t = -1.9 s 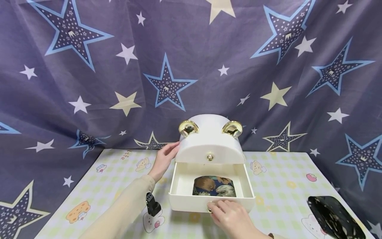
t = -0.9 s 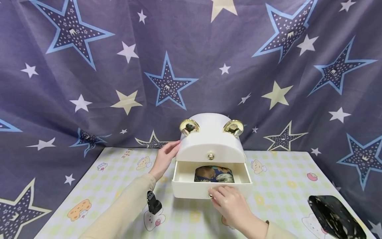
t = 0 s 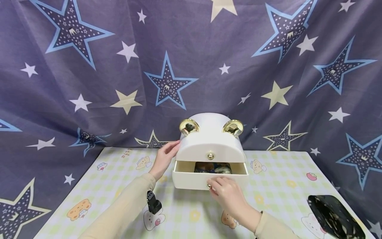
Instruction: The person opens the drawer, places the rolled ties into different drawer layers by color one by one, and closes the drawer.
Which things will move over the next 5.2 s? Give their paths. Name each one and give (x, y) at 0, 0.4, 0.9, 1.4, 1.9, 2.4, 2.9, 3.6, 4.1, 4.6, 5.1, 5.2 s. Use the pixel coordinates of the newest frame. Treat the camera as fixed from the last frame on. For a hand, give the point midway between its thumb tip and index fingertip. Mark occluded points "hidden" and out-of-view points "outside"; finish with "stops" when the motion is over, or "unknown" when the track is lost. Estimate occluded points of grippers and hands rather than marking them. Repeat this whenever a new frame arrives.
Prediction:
white rectangular drawer with gold knob: (210, 178) (210, 176) (210, 172) stops
right hand: (203, 184) (204, 180) (204, 176) (204, 174) (204, 173) (204, 173) (203, 172) (207, 174) (206, 185) (203, 187) stops

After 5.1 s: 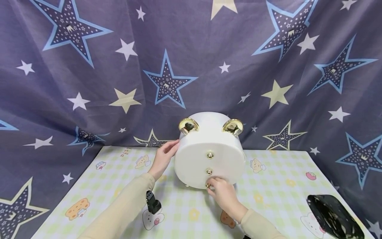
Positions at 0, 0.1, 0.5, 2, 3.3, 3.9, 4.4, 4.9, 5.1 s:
white curved drawer with gold knob: (208, 183) (208, 183) (208, 184) (207, 183) (208, 186) (208, 189) (209, 193) (209, 196) (210, 197)
right hand: (202, 186) (201, 185) (201, 186) (202, 186) (202, 193) (202, 200) (202, 207) (202, 211) (201, 214)

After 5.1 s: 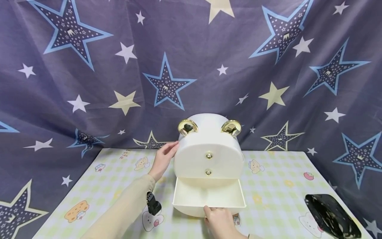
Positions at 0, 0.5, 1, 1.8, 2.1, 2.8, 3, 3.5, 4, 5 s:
right hand: (201, 214) (201, 220) (201, 221) (200, 222) (200, 222) (202, 227) (204, 228) (217, 220) (236, 210) (268, 196)

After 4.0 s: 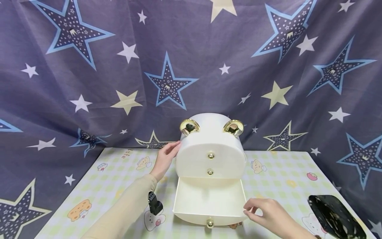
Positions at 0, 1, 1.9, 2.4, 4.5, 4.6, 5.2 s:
right hand: (238, 210) (271, 197) (304, 194) (316, 195) unknown

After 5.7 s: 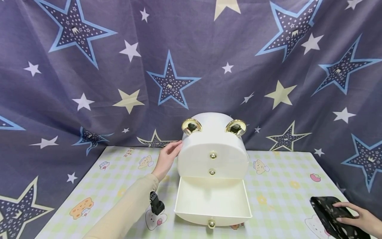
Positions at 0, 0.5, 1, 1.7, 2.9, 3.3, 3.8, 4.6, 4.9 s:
black floral rolled tie: (338, 218) (336, 218) (329, 213) (313, 204) (277, 194) (263, 191) (246, 190) (227, 190) (223, 192)
right hand: (327, 210) (322, 209) (316, 204) (299, 196) (267, 190) (254, 189) (238, 189) (220, 191) (215, 193)

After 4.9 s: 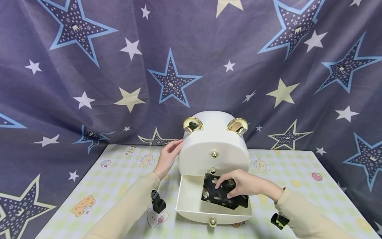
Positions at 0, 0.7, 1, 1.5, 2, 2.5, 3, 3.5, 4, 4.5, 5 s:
black floral rolled tie: (224, 191) (220, 196) (219, 197) (218, 198) stops
right hand: (216, 192) (211, 196) (210, 196) (209, 197) (209, 198) (209, 198) (208, 194) (210, 191) (210, 193) (211, 200) (211, 208)

